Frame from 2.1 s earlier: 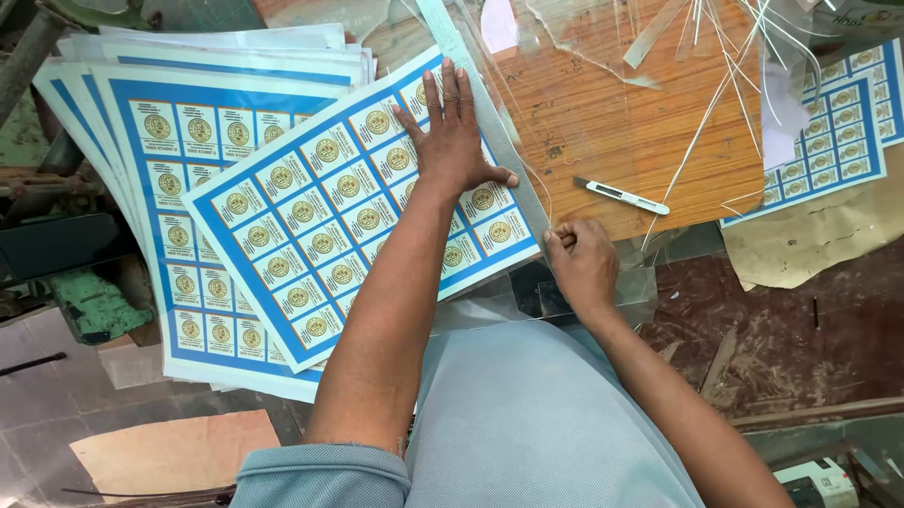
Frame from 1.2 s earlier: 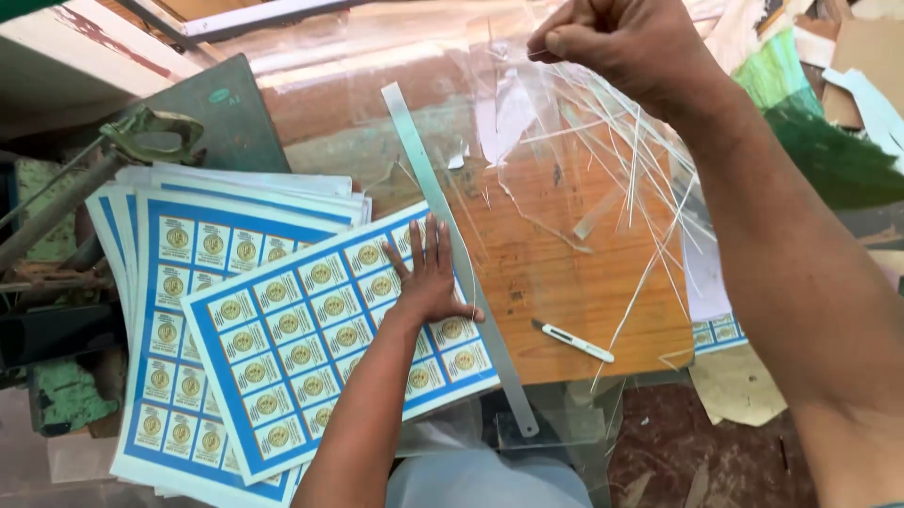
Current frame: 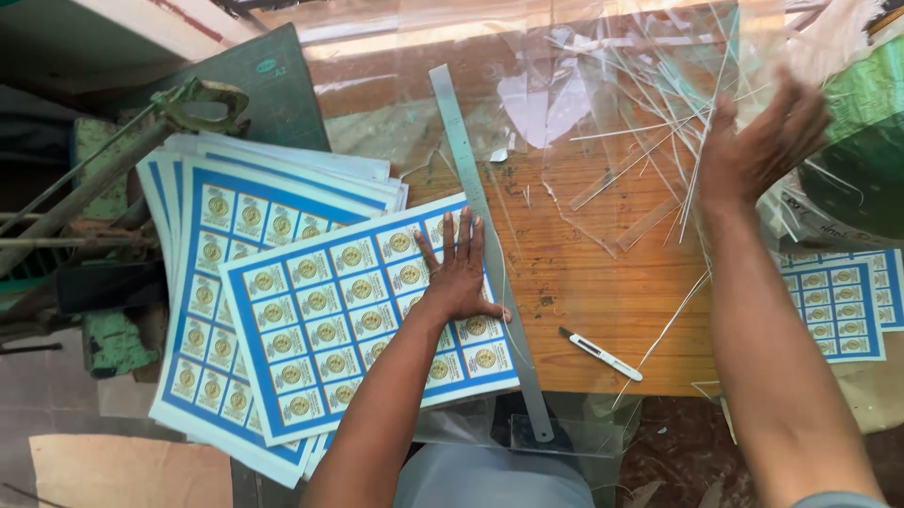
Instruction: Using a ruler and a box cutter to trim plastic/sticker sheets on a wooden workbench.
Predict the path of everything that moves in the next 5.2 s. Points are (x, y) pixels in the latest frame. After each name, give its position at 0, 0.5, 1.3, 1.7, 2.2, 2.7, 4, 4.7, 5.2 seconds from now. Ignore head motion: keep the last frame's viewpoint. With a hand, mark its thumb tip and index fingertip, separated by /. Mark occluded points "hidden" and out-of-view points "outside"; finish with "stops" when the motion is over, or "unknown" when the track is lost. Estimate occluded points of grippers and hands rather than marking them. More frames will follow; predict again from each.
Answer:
blue-bordered laminated sticker sheet: (370, 317) (370, 317) (381, 358) (306, 293) (374, 343) (366, 329) (379, 325) stops
long steel ruler: (490, 254) (488, 243) (613, 302) (557, 261) (472, 296) (455, 282) (466, 296) stops
left hand: (508, 325)/(473, 219) (441, 278)/(394, 215) (315, 297)/(296, 262) (232, 329)/(219, 323) (325, 401)/(294, 383) (463, 312)/(436, 237) (472, 314)/(432, 220) stops
right hand: (722, 114)/(778, 76) (512, 387)/(536, 380) (617, 436)/(632, 444) (557, 448)/(581, 437) (489, 437)/(511, 416) (480, 434)/(496, 407) (514, 453)/(525, 435) (519, 458)/(528, 443) (515, 459)/(524, 443)

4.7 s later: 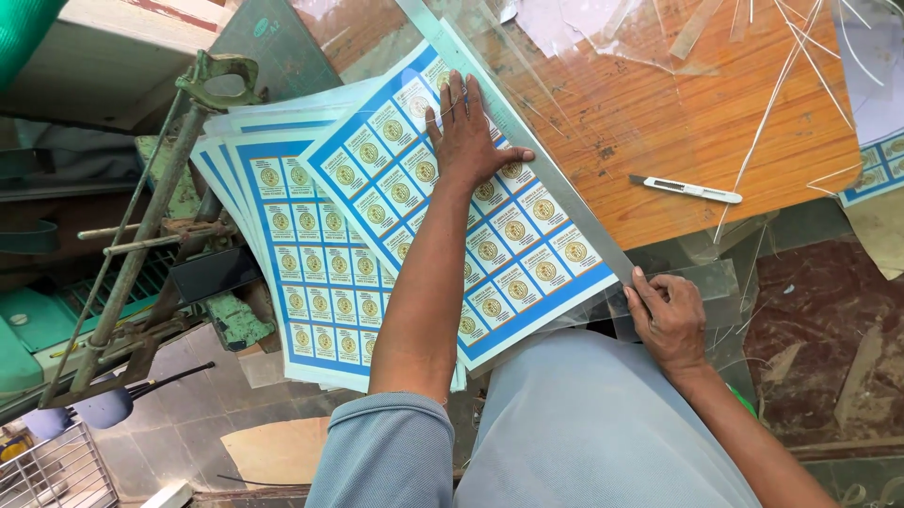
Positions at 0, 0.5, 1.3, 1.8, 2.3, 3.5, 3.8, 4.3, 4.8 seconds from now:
white box cutter: (686, 189) (686, 189) (686, 189) (686, 189) (686, 189) (686, 189) (631, 177) (465, 34) hidden
left hand: (538, 163)/(469, 78) (536, 161)/(472, 73) (536, 161)/(473, 71) (538, 163)/(475, 73) (532, 174)/(467, 75) (545, 164)/(482, 65) (539, 171)/(471, 79) stops
right hand: (628, 291)/(634, 270) (624, 295)/(629, 274) (623, 296)/(628, 274) (623, 296)/(628, 274) (642, 264)/(656, 233) unknown

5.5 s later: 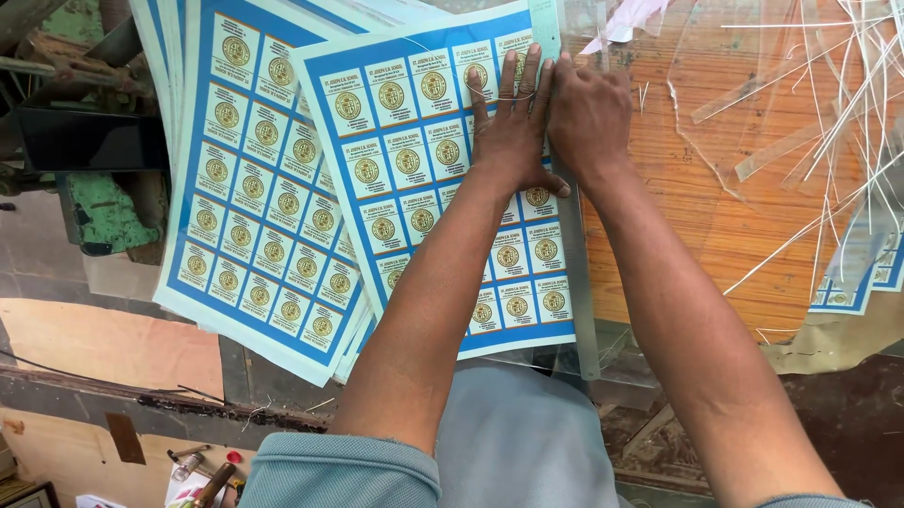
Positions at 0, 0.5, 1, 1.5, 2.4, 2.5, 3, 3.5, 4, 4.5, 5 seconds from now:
blue-bordered laminated sticker sheet: (438, 190) (438, 190) (438, 190) (438, 190) (438, 268) (454, 289) (190, 221) (404, 238) (377, 288) (369, 274) (381, 265)
long steel ruler: (565, 162) (565, 162) (565, 162) (565, 162) (565, 162) (565, 162) (599, 145) (602, 156) (608, 123) (549, 185) (517, 162)
left hand: (560, 202)/(548, 64) (560, 198)/(542, 63) (560, 197)/(550, 72) (561, 182)/(544, 63) (331, 220)/(315, 236) (332, 272)/(311, 296) (115, 379)/(113, 372) (383, 344)/(378, 336) (400, 322)/(389, 306) (514, 251)/(500, 164) (521, 181)/(486, 95)
right hand: (565, 86)/(566, 55) (576, 224)/(579, 186) (599, 345)/(603, 312) (603, 387)/(610, 358) (644, 301)/(666, 273) (628, 301)/(651, 273) (618, 301)/(646, 276) (632, 302)/(650, 295) (640, 282)/(645, 272) (565, 349)/(595, 324) (547, 324)/(572, 295)

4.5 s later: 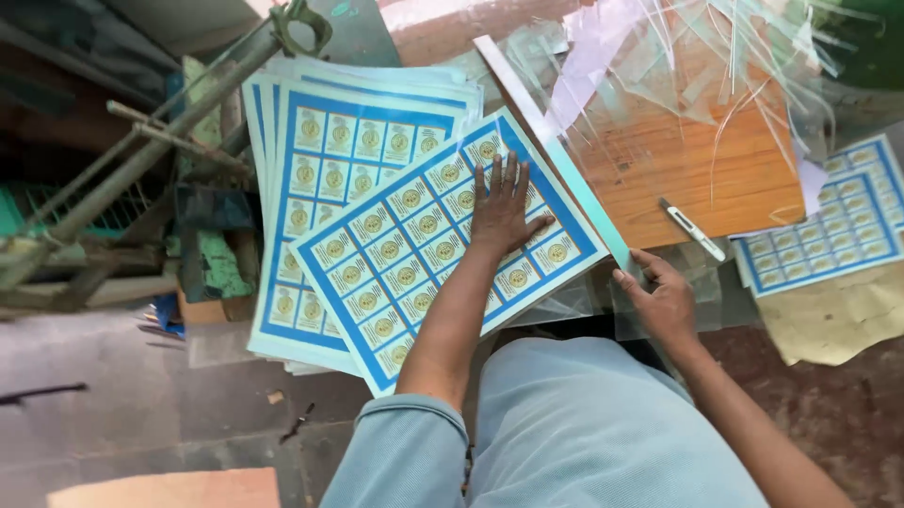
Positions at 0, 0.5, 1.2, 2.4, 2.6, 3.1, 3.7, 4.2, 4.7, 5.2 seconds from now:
long steel ruler: (562, 167) (546, 160) (600, 133) (587, 138) (578, 152) (576, 143) (572, 149) (573, 151) (569, 152) (565, 159)
left hand: (552, 221)/(523, 162) (542, 169)/(502, 123) (491, 139)/(470, 107) (507, 105)/(509, 98) (508, 110)/(508, 85) (562, 160)/(527, 100) (563, 174)/(522, 100) (560, 175)/(519, 100) stops
right hand: (618, 272)/(633, 249) (597, 267)/(608, 238) (639, 253)/(652, 227) (646, 261)/(661, 234) (642, 263)/(654, 234) (637, 265)/(642, 235) stops

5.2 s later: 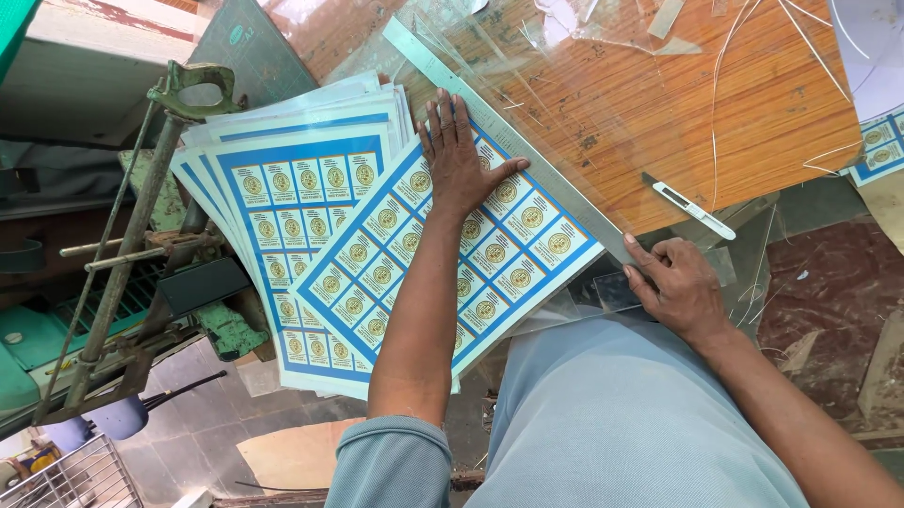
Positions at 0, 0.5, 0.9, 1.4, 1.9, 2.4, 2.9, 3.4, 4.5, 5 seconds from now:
white box cutter: (689, 207) (689, 207) (689, 207) (662, 206) (662, 184) (482, 97) (474, 85) (483, 91) hidden hidden
left hand: (527, 169)/(457, 99) (530, 166)/(463, 106) (552, 191)/(468, 115) (551, 196)/(468, 115) (551, 195)/(471, 109) (551, 194)/(472, 109) (549, 192)/(473, 105) stops
right hand: (627, 274)/(624, 238) (626, 273)/(623, 236) (623, 272)/(618, 235) (658, 229)/(670, 200) (659, 188)/(675, 183) (500, 110)/(484, 81) (482, 110)/(471, 75) (504, 122)/(491, 92) (632, 267)/(612, 232) (663, 304)/(645, 267)

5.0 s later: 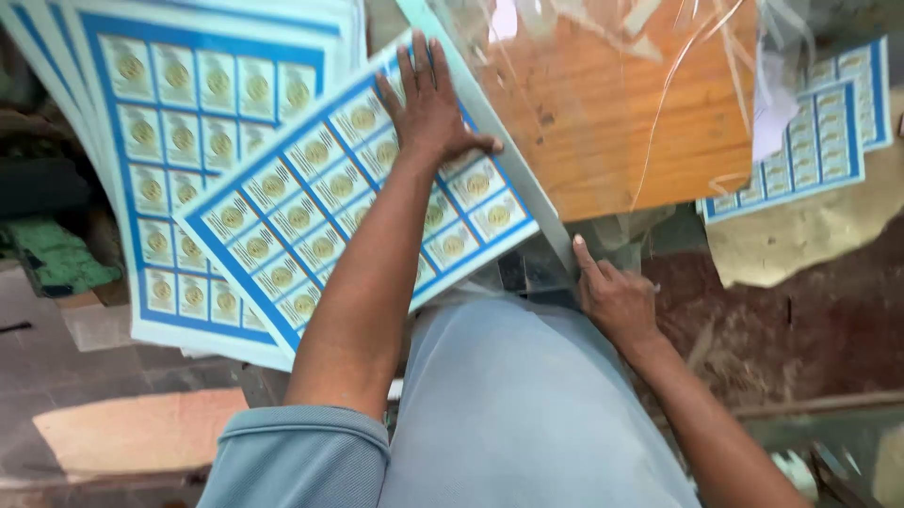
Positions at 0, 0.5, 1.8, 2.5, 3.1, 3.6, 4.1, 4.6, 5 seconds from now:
blue-bordered laminated sticker sheet: (360, 205) (367, 226) (254, 217) stops
long steel ruler: (501, 141) (501, 141) (405, 49) stops
white box cutter: hidden (583, 253) (602, 189) (592, 109) (589, 121) (629, 131) outside outside outside
bunch of thin plastic offcut strips: hidden (485, 128) (485, 128) (536, 76) (561, 68) outside outside outside outside
left hand: (499, 151)/(430, 43) (309, 173)/(240, 143) (407, 157)/(405, 135) (502, 54)/(505, 64) (550, 54)/(537, 64) (565, 34)/(561, 44) outside outside outside
right hand: (587, 278)/(578, 241) (566, 258)/(587, 229) (597, 199)/(601, 169) (604, 122)/(590, 99) (601, 133)/(592, 109) (603, 132)/(592, 107) outside outside outside

